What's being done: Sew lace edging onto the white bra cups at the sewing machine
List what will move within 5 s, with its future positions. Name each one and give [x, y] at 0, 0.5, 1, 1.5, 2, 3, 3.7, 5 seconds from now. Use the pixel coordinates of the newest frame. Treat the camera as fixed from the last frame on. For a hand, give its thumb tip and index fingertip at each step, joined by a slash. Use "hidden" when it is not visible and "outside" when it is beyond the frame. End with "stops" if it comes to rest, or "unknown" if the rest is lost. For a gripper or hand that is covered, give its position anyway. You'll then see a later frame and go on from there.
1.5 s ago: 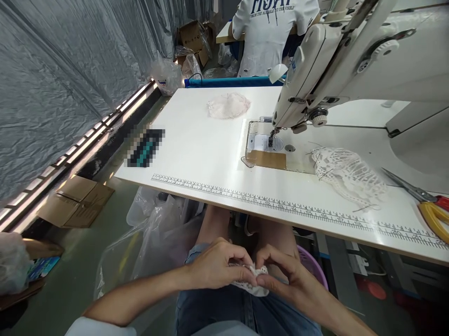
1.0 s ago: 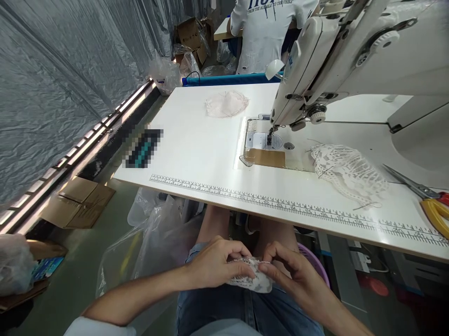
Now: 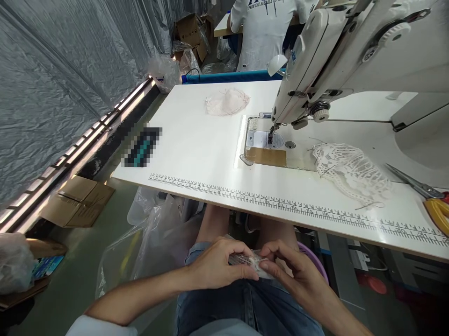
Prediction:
white lace bra cup: [254, 266] [254, 268] [252, 260] [250, 262] [250, 261] [250, 241] [245, 158] [250, 135]
left hand: [263, 274]/[258, 267] [255, 261]/[253, 265] [255, 256]/[249, 255] [251, 251]/[239, 249] [253, 247]/[239, 249] [257, 243]/[250, 237] [268, 147]/[267, 148] [264, 141]/[267, 148]
right hand: [261, 260]/[261, 262] [255, 262]/[260, 272] [258, 265]/[262, 276] [270, 273]/[273, 283] [266, 277]/[267, 281] [254, 236]/[265, 250] [295, 147]/[273, 150] [286, 156]/[272, 149]

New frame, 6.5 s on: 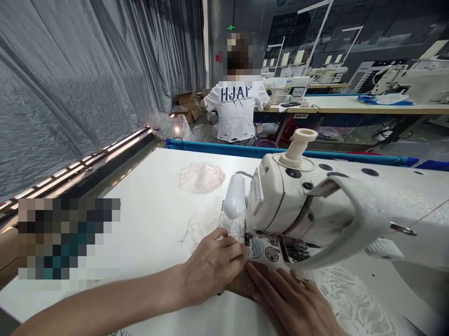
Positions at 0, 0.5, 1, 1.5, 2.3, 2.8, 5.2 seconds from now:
white lace bra cup: [216, 230] [214, 216] [226, 318] hidden hidden hidden [263, 251]
left hand: [244, 256]/[246, 262] [239, 231]/[236, 239] [227, 293]/[214, 297] unknown
right hand: [263, 288]/[248, 266] [258, 287]/[248, 262] outside/[249, 273] unknown

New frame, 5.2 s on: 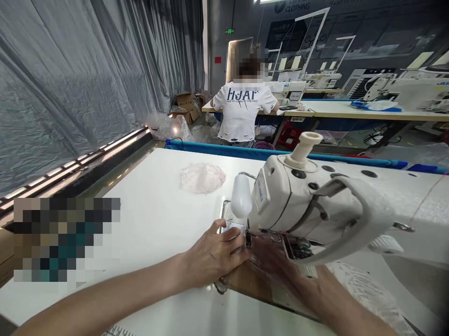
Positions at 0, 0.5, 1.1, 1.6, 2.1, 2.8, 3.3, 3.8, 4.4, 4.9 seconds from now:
white lace bra cup: [264, 250] [267, 253] [267, 247] outside hidden hidden hidden outside hidden hidden
white lace bra cup: [365, 294] [365, 294] [365, 294] [365, 294] [365, 294] [365, 294] [365, 294] outside outside outside
left hand: [239, 252]/[253, 248] [238, 256]/[250, 256] [235, 247]/[244, 248] outside/[240, 273] unknown
right hand: [274, 256]/[257, 250] [264, 308]/[253, 278] [259, 288]/[253, 260] [269, 325]/outside unknown

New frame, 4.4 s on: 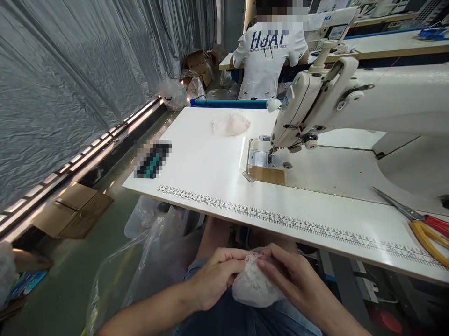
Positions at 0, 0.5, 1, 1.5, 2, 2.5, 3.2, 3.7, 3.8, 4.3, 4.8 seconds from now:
white lace bra cup: [254, 280] [255, 281] [246, 284] [252, 288] [249, 295] [243, 296] [243, 293] [239, 293] [245, 290] [243, 289] [250, 288]
white lace bra cup: [257, 283] [255, 283] [243, 286] [249, 289] [247, 295] [241, 296] [241, 294] [236, 293] [243, 290] [244, 291] [247, 289]
left hand: [257, 264]/[269, 265] [256, 267]/[258, 264] [246, 272]/[242, 276] [253, 284]/[248, 284] [245, 296]/[246, 288] [238, 288]/[238, 285] [237, 293]/[236, 285] [240, 289]/[238, 282] [237, 305]/[240, 284] [239, 309]/[243, 287] [243, 295]/[239, 289]
right hand: [257, 258]/[259, 268] [262, 260]/[266, 270] [255, 302]/[249, 276] [258, 296]/[258, 293] [254, 294]/[260, 302] [258, 305]/[258, 299] [258, 303]/[253, 301] [256, 301]/[257, 303] [254, 296]/[259, 302] [252, 297]/[258, 306] [263, 296]/[266, 303]

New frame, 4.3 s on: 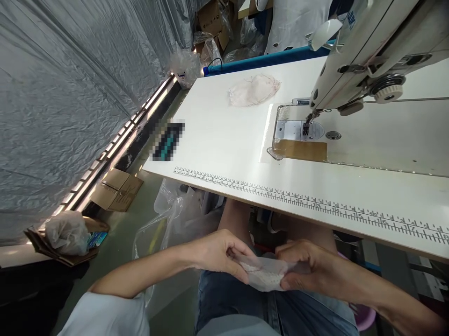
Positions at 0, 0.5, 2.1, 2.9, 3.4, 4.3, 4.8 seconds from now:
white lace bra cup: [265, 274] [273, 274] [300, 194] [315, 177] [312, 181] [318, 186] [318, 186]
white lace bra cup: [266, 273] [270, 272] [399, 179] outside stops
left hand: [260, 295]/[265, 271] [265, 281]/[260, 273] [351, 181]/[318, 181] [290, 177]/[287, 189] [303, 193]/[299, 204] [290, 200]/[293, 201] [288, 200]/[294, 200]
right hand: [276, 284]/[283, 292] [289, 285]/[292, 291] outside [354, 201]/[355, 219] [324, 195]/[323, 202] unknown

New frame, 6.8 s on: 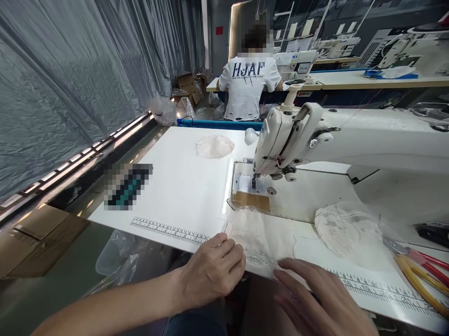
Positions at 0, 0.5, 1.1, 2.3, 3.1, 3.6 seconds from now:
white lace bra cup: [260, 240] [259, 237] [261, 235] [248, 229] [255, 184] [254, 180]
left hand: [241, 259]/[242, 259] [232, 254]/[233, 259] [242, 258]/[241, 261] [253, 249]/[251, 253] [248, 195]/[252, 192] [247, 194]/[253, 191]
right hand: [289, 295]/[276, 276] [265, 276]/[252, 262] [272, 277]/[251, 267] [266, 236]/[257, 226] unknown

